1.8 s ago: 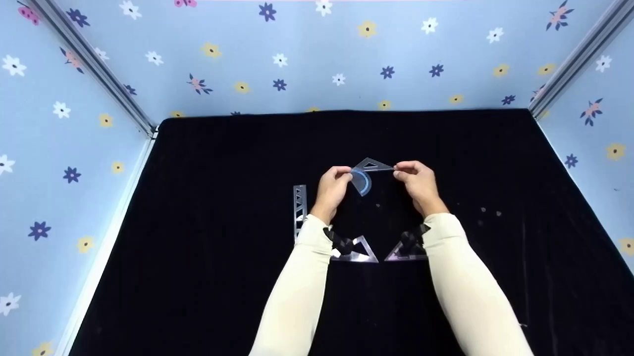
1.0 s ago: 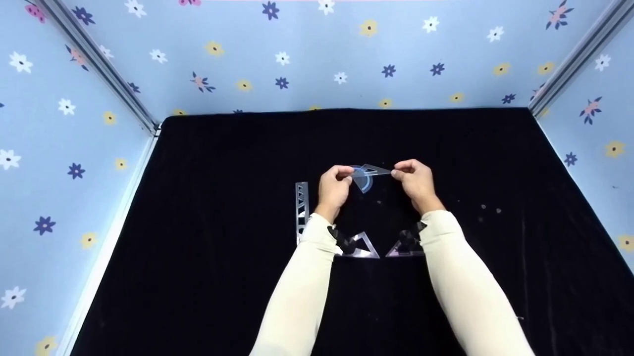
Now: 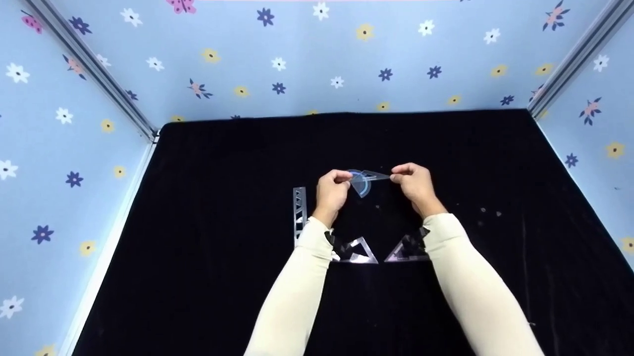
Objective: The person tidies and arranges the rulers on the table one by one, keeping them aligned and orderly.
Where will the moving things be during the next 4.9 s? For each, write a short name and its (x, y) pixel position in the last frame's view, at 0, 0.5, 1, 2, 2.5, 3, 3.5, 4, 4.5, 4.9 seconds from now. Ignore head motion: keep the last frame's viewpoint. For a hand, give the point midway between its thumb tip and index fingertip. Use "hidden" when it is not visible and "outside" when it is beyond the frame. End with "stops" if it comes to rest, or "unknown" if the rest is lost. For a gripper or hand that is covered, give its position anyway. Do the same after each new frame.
clear plastic set square: (369, 176) (370, 175) (376, 185) (395, 200) (401, 208) (408, 213) (418, 217) (430, 223) (438, 225) (442, 227)
left hand: (343, 176) (343, 177) (348, 189) (364, 206) (370, 212) (377, 216) (387, 220) (399, 225) (408, 227) (411, 229)
right hand: (385, 170) (385, 171) (393, 182) (412, 201) (418, 209) (426, 215) (437, 219) (450, 223) (457, 226) (461, 230)

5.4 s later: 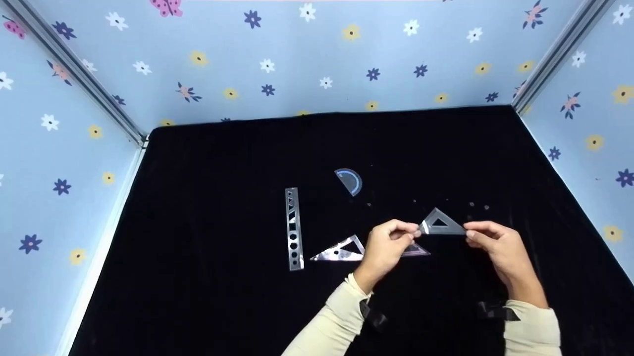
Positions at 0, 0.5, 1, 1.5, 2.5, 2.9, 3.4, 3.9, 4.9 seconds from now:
clear plastic set square: (439, 223) (449, 227) (453, 232) (453, 237) stops
left hand: (408, 227) (416, 234) (421, 239) (418, 246) (419, 255) stops
right hand: (457, 225) (466, 225) (470, 228) stops

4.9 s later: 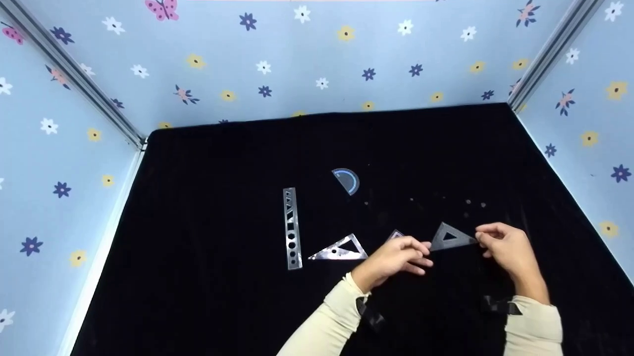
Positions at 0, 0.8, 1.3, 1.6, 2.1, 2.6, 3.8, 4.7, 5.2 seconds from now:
left hand: (418, 250) (392, 223) (367, 206) (355, 202) (343, 200) (342, 200) (325, 174) stops
right hand: (469, 228) (470, 221) (453, 215) (430, 214) (389, 203) (364, 191) (347, 184) stops

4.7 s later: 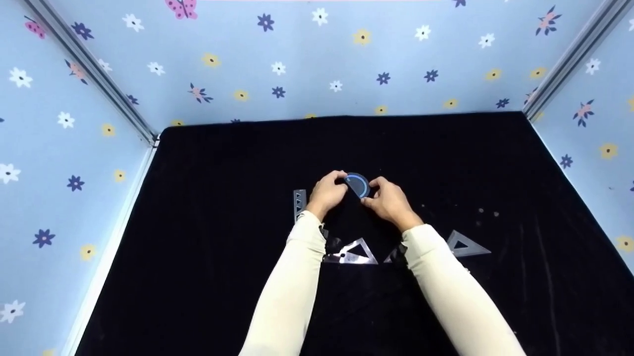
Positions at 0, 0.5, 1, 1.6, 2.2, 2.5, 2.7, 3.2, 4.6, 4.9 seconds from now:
clear protractor with blue arc: (358, 185) (357, 184) (357, 184) (360, 182) (359, 183) (358, 185) (360, 186) (361, 189) (389, 207) (397, 210)
left hand: (338, 175) (338, 176) (337, 178) (337, 180) (334, 177) (333, 176) (334, 179) (335, 183) (364, 199) (372, 203)
right hand: (359, 188) (361, 186) (362, 186) (367, 184) (365, 185) (366, 187) (367, 188) (370, 192) (399, 210) (406, 213)

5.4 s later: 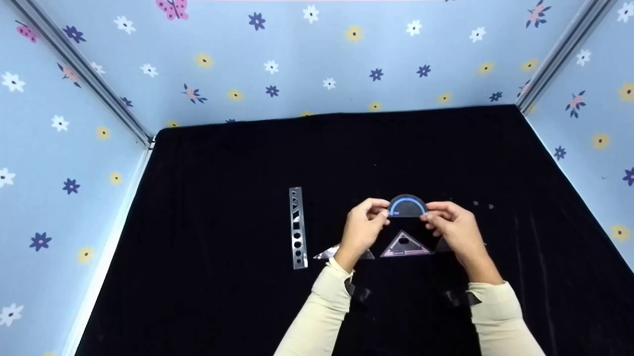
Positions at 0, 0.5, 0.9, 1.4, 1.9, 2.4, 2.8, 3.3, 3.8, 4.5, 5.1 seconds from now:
clear protractor with blue arc: (407, 207) (418, 209) (435, 212) (450, 216) (463, 216) (479, 218) (490, 221) (505, 226) (508, 228) stops
left hand: (381, 204) (392, 208) (408, 212) (424, 218) (438, 218) (453, 220) (462, 222) (479, 234) (481, 236) (481, 241) (483, 243)
right hand: (419, 207) (429, 207) (446, 209) (461, 210) (474, 212) (488, 214) (499, 215) (514, 217) (519, 221) stops

